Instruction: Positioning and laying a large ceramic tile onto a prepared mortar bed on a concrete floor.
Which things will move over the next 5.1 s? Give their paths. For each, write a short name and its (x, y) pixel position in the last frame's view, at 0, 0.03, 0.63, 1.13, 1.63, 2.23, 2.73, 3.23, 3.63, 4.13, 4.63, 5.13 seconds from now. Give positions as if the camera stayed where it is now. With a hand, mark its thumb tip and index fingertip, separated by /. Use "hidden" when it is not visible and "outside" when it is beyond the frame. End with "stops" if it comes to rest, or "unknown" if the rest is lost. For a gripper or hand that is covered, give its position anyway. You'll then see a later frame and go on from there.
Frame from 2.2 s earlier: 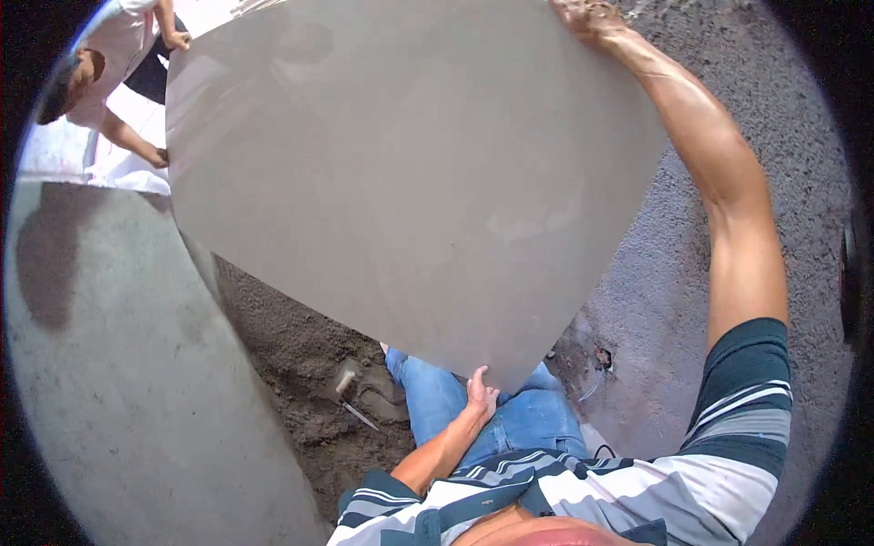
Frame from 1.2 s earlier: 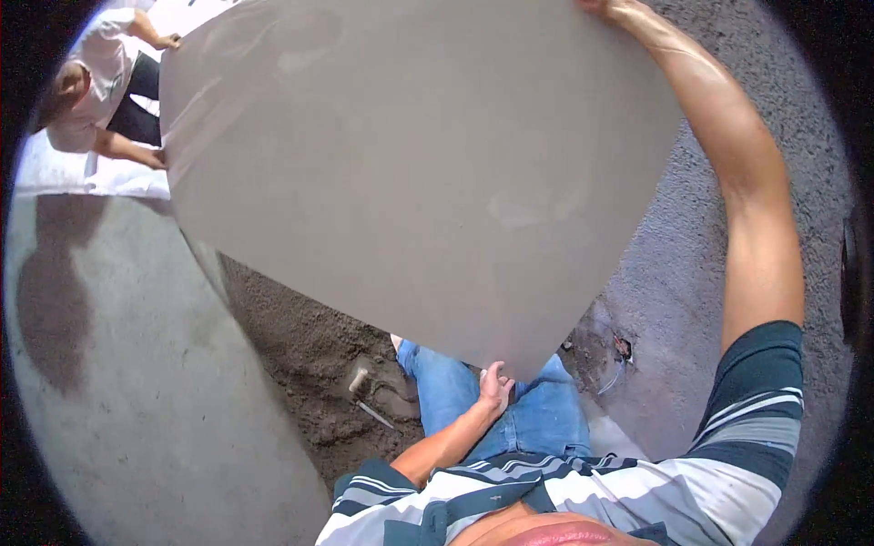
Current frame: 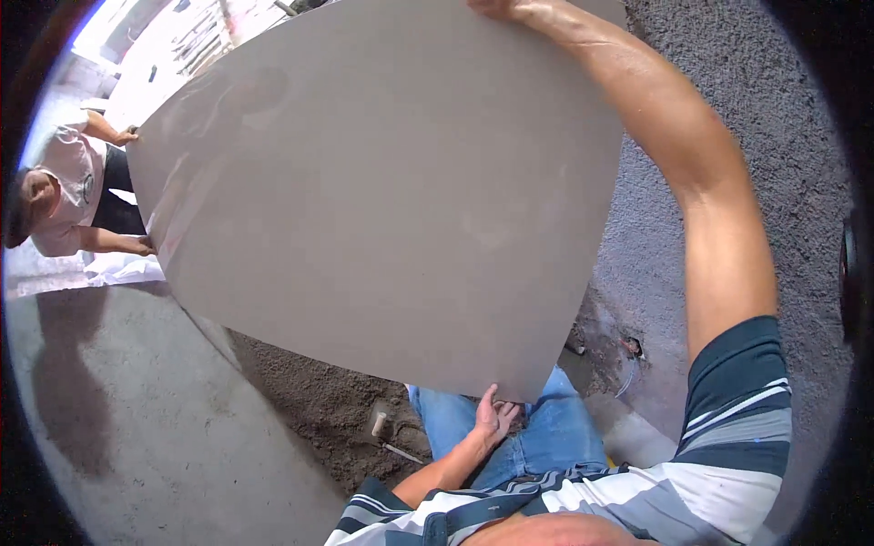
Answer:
large light gray ceramic tile: (362, 191) (360, 192) (380, 196) (379, 197) (389, 196) (383, 197) (361, 224) (349, 209) (338, 213) (334, 231) (332, 228) (318, 210)
left hand: (488, 384)/(502, 385) (488, 385)/(502, 386) outside outside (459, 7)/outside (410, 35)/(370, 8) (332, 356)/(358, 362) (339, 365)/(362, 368) (346, 372)/(369, 372) (359, 384)/(381, 378) (385, 384)/(399, 381) (385, 375)/(411, 367)
right hand: outside outside outside (583, 169)/(606, 141) (562, 314)/(566, 311) (568, 304)/(575, 317) (577, 290)/(578, 310) (593, 282)/(602, 307) (626, 263)/(629, 282) (659, 239)/(667, 265) (672, 229)/(681, 246) (666, 199)/(671, 215)

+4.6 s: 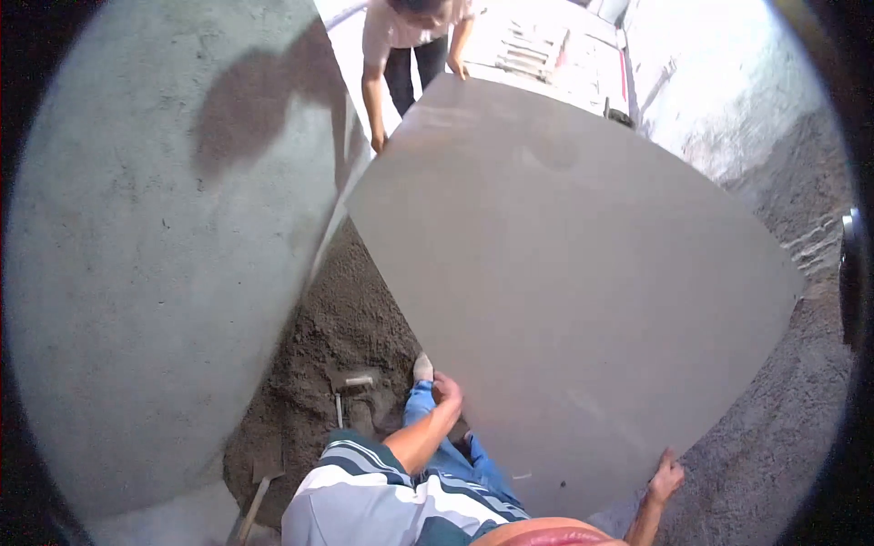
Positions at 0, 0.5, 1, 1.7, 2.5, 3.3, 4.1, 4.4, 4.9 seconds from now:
large light gray ceramic tile: (553, 280) (556, 263) (550, 274) (533, 286) (526, 289) (530, 286) (527, 291) (525, 298) (519, 301)
left hand: (440, 370)/(444, 378) (446, 366)/(457, 380) (453, 376)/(450, 384) (437, 386)/(451, 399) (441, 392)/(455, 404) (446, 394)/(460, 407) (444, 397)/(458, 410) (444, 401)/(456, 415) (434, 403)/(445, 415)
right hand: (672, 450)/(664, 465) (680, 439)/(670, 452) (682, 435)/(675, 450) (678, 431)/(671, 440) (681, 427)/(672, 439) (688, 423)/(678, 444) (692, 410)/(683, 433) (687, 414)/(678, 429) (674, 417)/(663, 429)

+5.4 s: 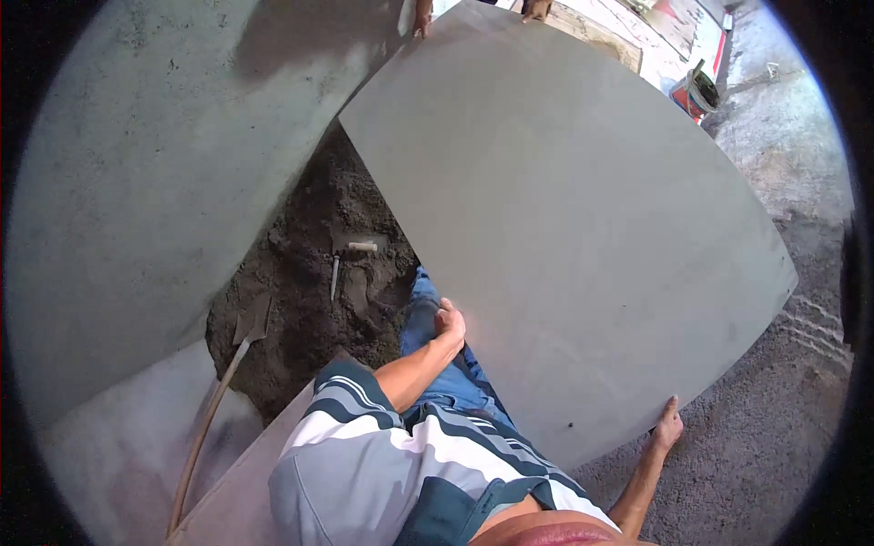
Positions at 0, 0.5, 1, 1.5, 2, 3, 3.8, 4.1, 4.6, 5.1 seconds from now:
large light gray ceramic tile: (557, 212) (564, 213) (552, 211) (543, 205) (522, 200) (532, 203) (528, 196) (527, 190) (525, 188) (519, 178)
right hand: (675, 398)/(660, 401) (677, 395)/(661, 410) (690, 386)/(676, 391) (707, 353)/(690, 363) (694, 327)/(679, 346) (682, 352)/(667, 367) (686, 334)/(672, 351) (690, 325)/(674, 345) (701, 316)/(687, 340) (709, 303)/(696, 334)

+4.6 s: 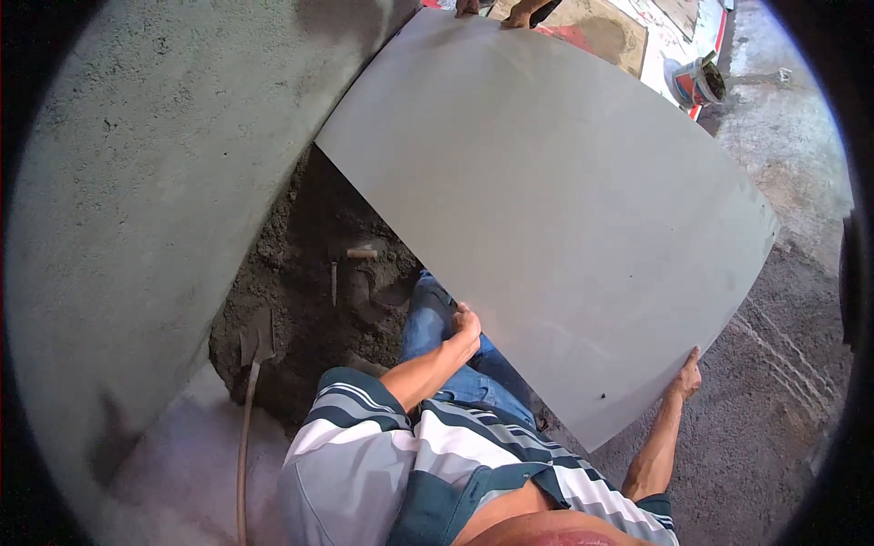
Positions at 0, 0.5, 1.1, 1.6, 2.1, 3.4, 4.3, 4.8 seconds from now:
large light gray ceramic tile: (541, 205) (536, 197) (535, 194) (575, 210) (560, 226) (550, 214) stops
left hand: (459, 303)/(467, 315) (461, 301)/(466, 315) (459, 302)/(469, 318) (468, 301)/(477, 305) (461, 287)/(468, 290) stops
right hand: (698, 346)/(684, 358) (707, 339)/(692, 356) (704, 335)/(691, 354) (698, 339)/(684, 352) (672, 336)/(661, 343) (670, 321)/(661, 332) stops

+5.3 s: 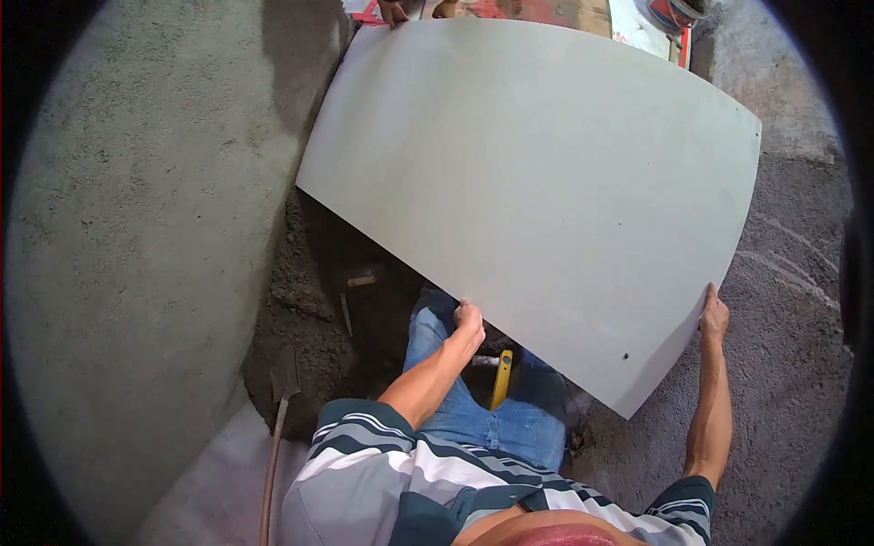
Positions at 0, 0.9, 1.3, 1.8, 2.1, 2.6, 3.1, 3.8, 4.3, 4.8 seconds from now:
large light gray ceramic tile: (527, 188) (536, 182) (531, 184) (535, 187) (537, 188) (537, 188) (537, 189) (530, 188) (559, 184) (568, 189)
left hand: (462, 299)/(475, 302) (463, 296)/(474, 296) (461, 297)/(472, 299) (462, 297)/(474, 298) (467, 296)/(480, 297) (463, 295)/(476, 298) (465, 296)/(477, 297) (462, 296)/(474, 297) (466, 289)/(475, 287) (471, 284)/(474, 282)
right hand: (712, 284)/(704, 300) (713, 284)/(705, 301) (713, 282)/(704, 300) (713, 283)/(704, 300) (715, 285)/(706, 302) (714, 284)/(705, 299) (713, 283)/(705, 300) (711, 282)/(704, 299) (700, 278)/(693, 292) (688, 273)/(680, 289)

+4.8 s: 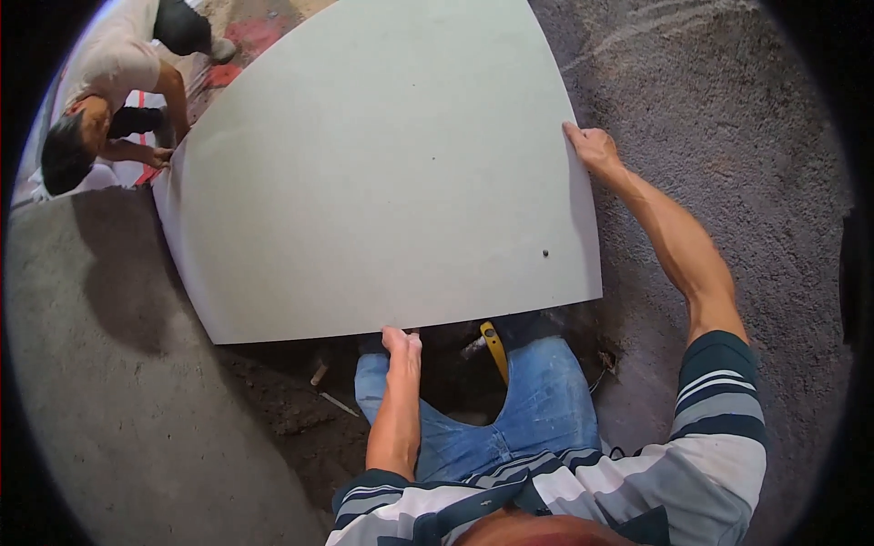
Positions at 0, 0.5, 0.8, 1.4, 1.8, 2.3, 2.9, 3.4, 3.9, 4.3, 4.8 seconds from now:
large light gray ceramic tile: (376, 167) (393, 162) (408, 161) (410, 159) (447, 154) (433, 158) (384, 180) (383, 184) (349, 194) (337, 205) (338, 201)
left hand: (385, 317)/(389, 311) (541, 245)/(545, 221) (567, 234)/(568, 215) (540, 211)/(554, 203) (561, 206)/(561, 203) (549, 207)/(548, 203) (541, 209)/(542, 200) (540, 212)/(545, 198) (419, 210)/(419, 190) (300, 315)/(291, 327) (300, 316)/(303, 329)
right hand: (565, 124)/(574, 144) (553, 125)/(561, 141) (547, 128)/(557, 141) (551, 141)/(558, 140) (537, 277)/(537, 280) (534, 255)/(531, 252) (533, 249)/(533, 248) (533, 248)/(532, 246) (538, 245)/(533, 245) (543, 240)/(538, 245) (511, 225)/(507, 231)

